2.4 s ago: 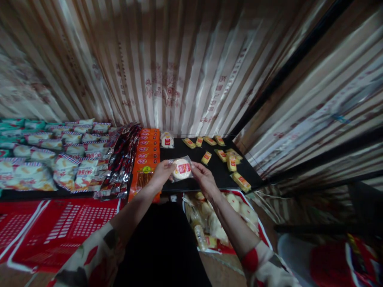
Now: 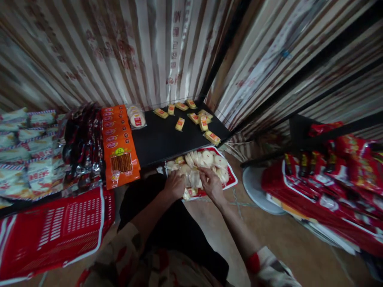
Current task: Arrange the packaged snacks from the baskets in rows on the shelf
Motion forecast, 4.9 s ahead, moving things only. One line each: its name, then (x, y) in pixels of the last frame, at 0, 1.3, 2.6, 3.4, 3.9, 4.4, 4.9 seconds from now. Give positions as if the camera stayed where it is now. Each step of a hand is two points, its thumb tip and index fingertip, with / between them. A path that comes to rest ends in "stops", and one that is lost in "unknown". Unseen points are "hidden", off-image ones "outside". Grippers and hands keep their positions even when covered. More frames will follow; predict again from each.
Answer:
round white cake packet with red label: hidden hidden (199, 169) (153, 135) (141, 126) (141, 127) (139, 128)
left hand: (184, 184)/(185, 180) (183, 180)/(185, 180) (191, 172)/(189, 158) (151, 147)/(148, 139) (146, 139)/(144, 131) (147, 140)/(145, 132) (161, 148)/(163, 144)
right hand: (201, 173)/(196, 170) (192, 180)/(189, 179) (209, 166)/(208, 166) (157, 134)/(158, 133) (147, 124)/(146, 123) (145, 125)/(145, 123) (179, 141)/(177, 137)

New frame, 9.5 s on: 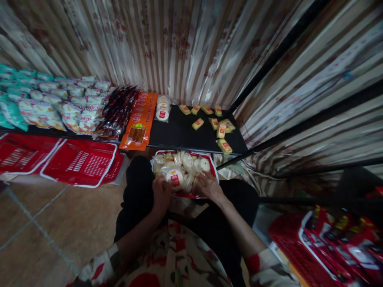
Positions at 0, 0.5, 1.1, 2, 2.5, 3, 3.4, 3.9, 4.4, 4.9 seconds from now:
round white cake packet with red label: (174, 179) (176, 147) (165, 117) (163, 116) stops
round white cake packet with red label: hidden hidden hidden hidden hidden hidden (202, 180) (195, 168) (175, 143) (165, 123)
left hand: (169, 181)/(168, 183) (172, 149)/(172, 147) (163, 127)/(164, 119) (163, 123)/(163, 116) (175, 138)/(179, 137) (196, 184)/(198, 184) (197, 177)/(200, 177) (189, 166)/(188, 159) (169, 146)/(166, 145) (164, 134)/(163, 126)
right hand: (197, 181)/(196, 177) (181, 146)/(179, 148) (169, 117)/(169, 117) (167, 115)/(168, 113) (189, 135)/(187, 132) (205, 182)/(202, 176) (211, 175)/(209, 176) (203, 157)/(201, 158) (179, 145)/(181, 146) (169, 122)/(168, 123)

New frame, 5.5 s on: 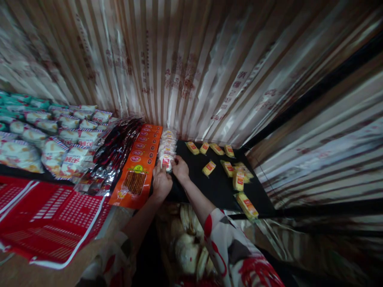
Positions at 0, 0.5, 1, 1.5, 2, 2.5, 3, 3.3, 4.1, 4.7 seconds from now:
round white cake packet with red label: hidden hidden hidden hidden (208, 237) (205, 240) (186, 217) (172, 191) (167, 170) (166, 172)
left hand: (166, 175)/(166, 165) (171, 184)/(174, 176) (197, 242)/(199, 234) (196, 235)/(199, 232) (198, 236)/(204, 230) (189, 223)/(192, 219) (177, 207)/(176, 208) (164, 184)/(164, 181) (164, 180)/(164, 170) (184, 211)/(186, 208)
right hand: (172, 161)/(172, 158) (187, 181)/(186, 175) (220, 243)/(214, 237) (208, 249)/(205, 246) (217, 243)/(216, 223) (213, 258)/(208, 233) (196, 220)/(191, 210) (179, 194)/(176, 191) (172, 173)/(174, 171) (200, 209)/(197, 202)

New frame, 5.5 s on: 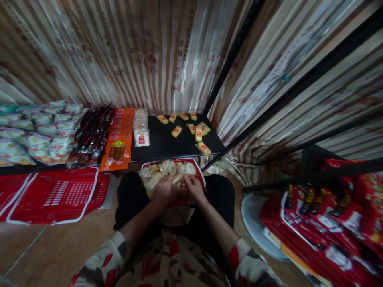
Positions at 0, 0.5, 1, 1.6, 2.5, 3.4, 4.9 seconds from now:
round white cake packet with red label: (178, 181) (170, 174) (155, 163) (143, 143) (142, 142) (143, 143) hidden
round white cake packet with red label: hidden hidden hidden hidden hidden (185, 174) (142, 151)
left hand: (174, 183)/(174, 183) (169, 186)/(171, 182) (148, 170)/(153, 167) (140, 148)/(142, 144) (141, 146)/(142, 140) (182, 184)/(186, 186) (143, 160)/(141, 152)
right hand: (186, 176)/(183, 177) (176, 172)/(178, 168) (159, 169)/(160, 162) (149, 145)/(150, 144) (150, 146)/(152, 142) (193, 173)/(191, 169) (149, 150)/(149, 147)

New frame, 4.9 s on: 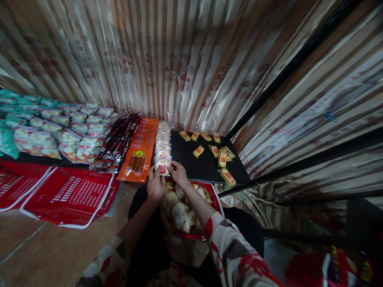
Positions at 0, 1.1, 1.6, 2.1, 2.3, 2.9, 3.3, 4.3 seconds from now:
round white cake packet with red label: hidden hidden hidden (185, 207) (189, 205) (192, 190) (189, 170) (186, 135)
small yellow snack packet: (185, 136) (185, 136) (185, 136) (185, 136) (185, 136) (185, 136) (185, 136) (206, 135)
left hand: (162, 177)/(161, 168) (162, 173)/(162, 164) (173, 196)/(175, 195) (176, 201)/(178, 202) (182, 202)/(184, 203) (186, 187)/(184, 179) (181, 167)/(177, 156) (180, 133)/(177, 126)
right hand: (169, 167)/(169, 164) (169, 163)/(170, 158) (187, 184)/(184, 180) (196, 205)/(192, 202) (199, 201)/(193, 203) (197, 197)/(199, 186) (201, 170)/(197, 166) (194, 135)/(192, 136)

